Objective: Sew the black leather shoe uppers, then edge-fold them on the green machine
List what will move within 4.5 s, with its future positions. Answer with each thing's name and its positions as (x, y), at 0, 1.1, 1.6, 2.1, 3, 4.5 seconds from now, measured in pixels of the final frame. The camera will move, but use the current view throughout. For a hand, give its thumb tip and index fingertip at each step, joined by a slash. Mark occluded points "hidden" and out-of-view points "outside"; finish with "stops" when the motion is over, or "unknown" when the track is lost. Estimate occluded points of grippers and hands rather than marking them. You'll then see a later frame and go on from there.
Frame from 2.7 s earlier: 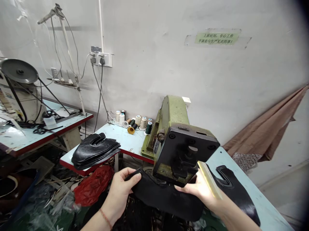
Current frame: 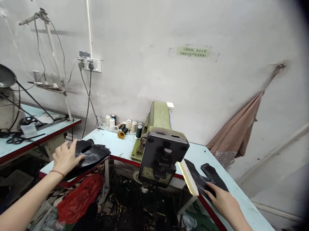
black leather shoe upper: (87, 156) (75, 156) stops
black leather shoe upper: (216, 183) (209, 182) (142, 225) (162, 216) (148, 199) (130, 196)
left hand: (86, 151)/(79, 142) outside/(139, 225) (139, 224)/(144, 212) (148, 201)/(143, 203) (129, 178)/(126, 182) (131, 180)/(128, 179)

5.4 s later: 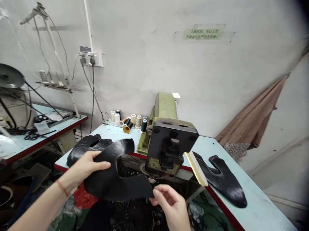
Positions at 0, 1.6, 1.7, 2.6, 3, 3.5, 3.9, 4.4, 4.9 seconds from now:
black leather shoe upper: (110, 180) (83, 149) (83, 149) (83, 149) (83, 149) (83, 149) (83, 149) (83, 149) hidden
black leather shoe upper: (226, 182) (177, 200) (178, 198) (153, 188) (154, 187) (145, 189) (134, 184) (117, 181) (100, 162)
left hand: (110, 162)/(110, 160) (154, 190)/(148, 192) (153, 188)/(147, 191) (131, 167)/(129, 170) (154, 188)/(151, 178) (143, 177)/(143, 176) (135, 167)/(132, 168) (121, 161)/(120, 161) unknown

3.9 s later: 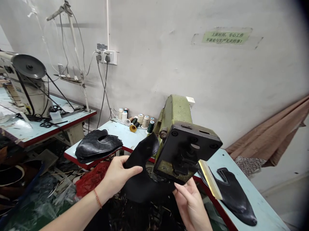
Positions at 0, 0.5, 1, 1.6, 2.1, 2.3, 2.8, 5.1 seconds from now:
black leather shoe upper: (140, 184) (124, 178) (108, 157) (97, 144) stops
black leather shoe upper: (237, 196) (237, 196) (237, 196) (233, 186) (241, 193) (239, 193) (233, 190) (195, 213)
left hand: (143, 167)/(139, 168) (130, 159)/(128, 159) unknown
right hand: (177, 178)/(181, 165) (164, 189)/(164, 190) (205, 186)/(207, 178) (214, 190)/(215, 186) (209, 193)/(210, 188) (210, 192)/(212, 188) (210, 190)/(212, 186) (201, 202)/(201, 195)

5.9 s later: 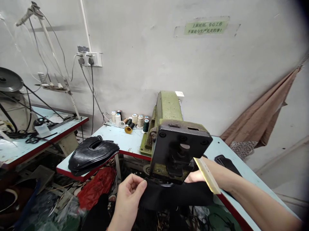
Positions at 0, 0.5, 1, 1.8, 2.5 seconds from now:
black leather shoe upper: (174, 195) (157, 192) (157, 203) (151, 204) (128, 193)
left hand: (147, 179)/(144, 187) (133, 171)/(130, 166) (159, 188)/(157, 182) (149, 182)/(147, 179) (133, 171)/(132, 169)

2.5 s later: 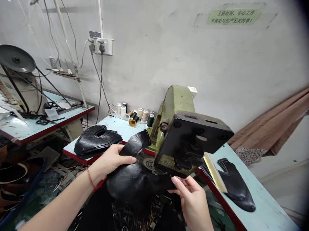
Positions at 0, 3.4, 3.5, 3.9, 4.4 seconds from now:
black leather shoe upper: (130, 180) (94, 139) stops
black leather shoe upper: (236, 185) (160, 185) (158, 185) (157, 191) (140, 184)
left hand: (136, 160)/(136, 158) (138, 155)/(134, 153) (138, 160)/(136, 155) (161, 177)/(160, 174) (147, 170)/(146, 166)
right hand: (173, 177)/(175, 179) (174, 175)/(173, 159) (173, 174)/(172, 165) (168, 176)/(168, 171) (174, 171)/(177, 156)

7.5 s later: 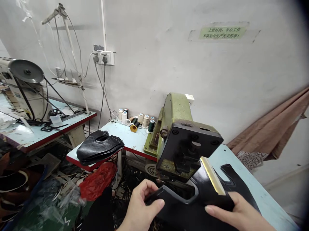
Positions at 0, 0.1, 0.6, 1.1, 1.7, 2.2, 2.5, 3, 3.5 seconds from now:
black leather shoe upper: (193, 211) (192, 209) (188, 197) (165, 191) (164, 195) (157, 194) (148, 186) (136, 178) (125, 181)
left hand: (165, 200)/(157, 197) (165, 196)/(157, 195) (160, 180)/(154, 188) (144, 165)/(140, 169) (165, 184)/(164, 181) (157, 181)/(154, 180) (149, 172)/(145, 171) (141, 161)/(138, 160) (128, 161)/(125, 160)
right hand: (206, 208)/(210, 209) (208, 206)/(217, 206) (197, 185)/(223, 187) (180, 181)/(181, 168) (169, 190)/(168, 187) (178, 171)/(179, 153) (184, 171)/(185, 157) (176, 186)/(176, 186) (161, 188)/(162, 193)

